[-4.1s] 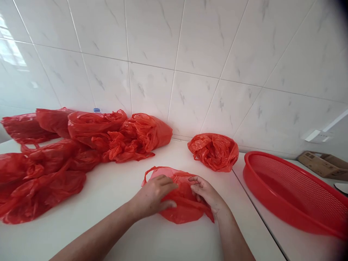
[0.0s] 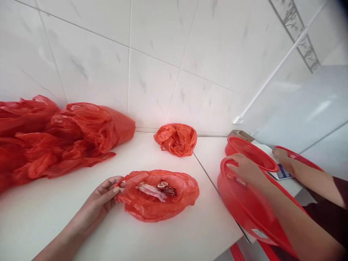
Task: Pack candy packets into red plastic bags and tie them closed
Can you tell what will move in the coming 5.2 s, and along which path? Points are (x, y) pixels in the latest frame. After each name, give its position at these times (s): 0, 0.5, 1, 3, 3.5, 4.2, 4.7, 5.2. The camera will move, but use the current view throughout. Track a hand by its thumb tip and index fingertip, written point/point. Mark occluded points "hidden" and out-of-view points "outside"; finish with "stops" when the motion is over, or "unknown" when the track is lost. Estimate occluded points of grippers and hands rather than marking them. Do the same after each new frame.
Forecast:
red plastic bag: (159, 197) (158, 195) (161, 195) (161, 201) (157, 203) (158, 203) (153, 199) (158, 181)
red candy packets: hidden hidden (236, 166) (157, 184) (157, 184) (157, 184) hidden hidden
small red candy packets: hidden hidden hidden (232, 167) (165, 195) (165, 195) hidden hidden
left hand: (121, 186)/(123, 178) (123, 186)/(123, 176) (122, 186)/(124, 177) (122, 190)/(125, 181) (121, 193)/(123, 182) (120, 184)/(121, 175) (111, 149)/(103, 129) (112, 150)/(115, 141)

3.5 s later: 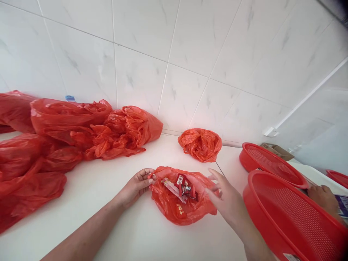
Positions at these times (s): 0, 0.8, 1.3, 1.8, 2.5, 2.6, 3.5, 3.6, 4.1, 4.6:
red plastic bag: (182, 196) (183, 197) (187, 187) (194, 172) (185, 171) (188, 171) (177, 178) (178, 180) (172, 179) (172, 186)
left hand: (154, 180)/(155, 172) (154, 173)/(154, 166) (165, 139)/(160, 124) (161, 141)/(164, 135) (156, 154)/(151, 126) unknown
right hand: (210, 188)/(209, 171) (215, 193)/(212, 195) (244, 159)/(244, 165) (237, 139)/(235, 134) (215, 141)/(220, 129) (217, 144)/(223, 129) (211, 166)/(208, 151) (201, 183)/(193, 163) (174, 172)/(174, 175) (176, 174)/(179, 163)

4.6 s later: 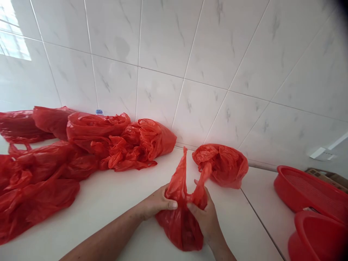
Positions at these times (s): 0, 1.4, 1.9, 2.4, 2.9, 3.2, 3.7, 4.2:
red plastic bag: (182, 217) (181, 237) (183, 236) (183, 239) (191, 236) (205, 236) (206, 234) (86, 204)
left hand: (181, 206)/(189, 190) (187, 205)/(188, 198) (182, 193)/(187, 208) (184, 197)/(185, 201) (187, 215)/(195, 207) outside (199, 258)/(206, 226) (73, 205)/(89, 193)
right hand: (189, 201)/(192, 185) (189, 198)/(183, 202) (197, 196)/(182, 198) (185, 207)/(183, 206) (200, 196)/(196, 191) (204, 193)/(204, 189) (205, 193)/(203, 188) (202, 194)/(200, 191)

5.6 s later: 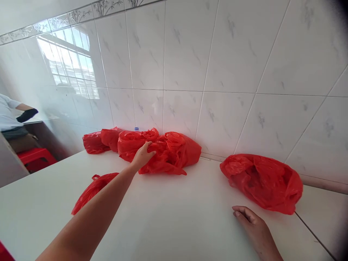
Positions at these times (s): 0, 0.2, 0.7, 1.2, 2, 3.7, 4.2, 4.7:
red plastic bag: (157, 151) (155, 150) (202, 193) (229, 217) (195, 198) (213, 243) (227, 238) (227, 245)
left hand: (154, 151)/(153, 143) (151, 152)/(150, 139) (188, 222)/(199, 214) (200, 228)/(205, 220) (175, 188)/(177, 184) (204, 229)/(214, 227) (211, 234)/(224, 236) (208, 230)/(218, 235)
right hand: (236, 212)/(233, 210) (236, 212)/(233, 210) (237, 209)/(226, 202) (257, 205)/(255, 204) (234, 214)/(229, 218) unknown

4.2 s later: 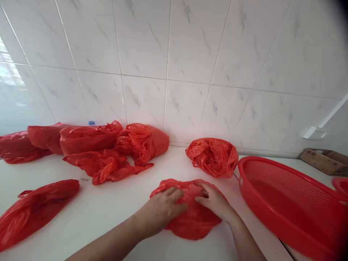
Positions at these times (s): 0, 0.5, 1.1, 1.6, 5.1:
red plastic bag: (188, 210) (187, 216) (182, 207) (183, 204) (186, 214)
handful of red and white candy packets: hidden hidden outside outside (289, 190)
left hand: (173, 212)/(184, 210) (171, 210)/(179, 211) (163, 191)/(163, 183) (164, 191)/(167, 186) (165, 192)/(168, 187)
right hand: (197, 196)/(195, 183) (199, 192)/(198, 194) (205, 200)/(189, 190) (302, 233)/(304, 217) (283, 191)/(277, 189)

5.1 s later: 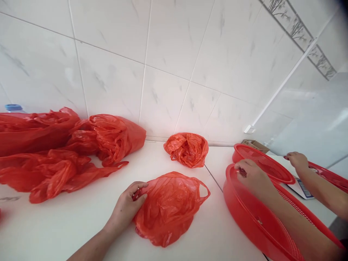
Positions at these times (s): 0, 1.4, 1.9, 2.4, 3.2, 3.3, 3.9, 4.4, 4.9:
red plastic bag: (169, 208) (165, 207) (166, 207) (167, 207) (166, 207) (170, 193) (173, 181) (176, 197) (178, 198)
handful of red and white candy packets: (241, 172) (167, 202) (167, 202) (167, 202) (167, 202) (166, 192) hidden hidden hidden
left hand: (146, 193)/(148, 187) (146, 191)/(146, 184) (146, 191)/(146, 185) (145, 191)/(146, 184) (142, 189)/(141, 174) (138, 172)/(135, 161) (137, 150)/(134, 147) (165, 166)/(166, 162) (166, 177)/(172, 177)

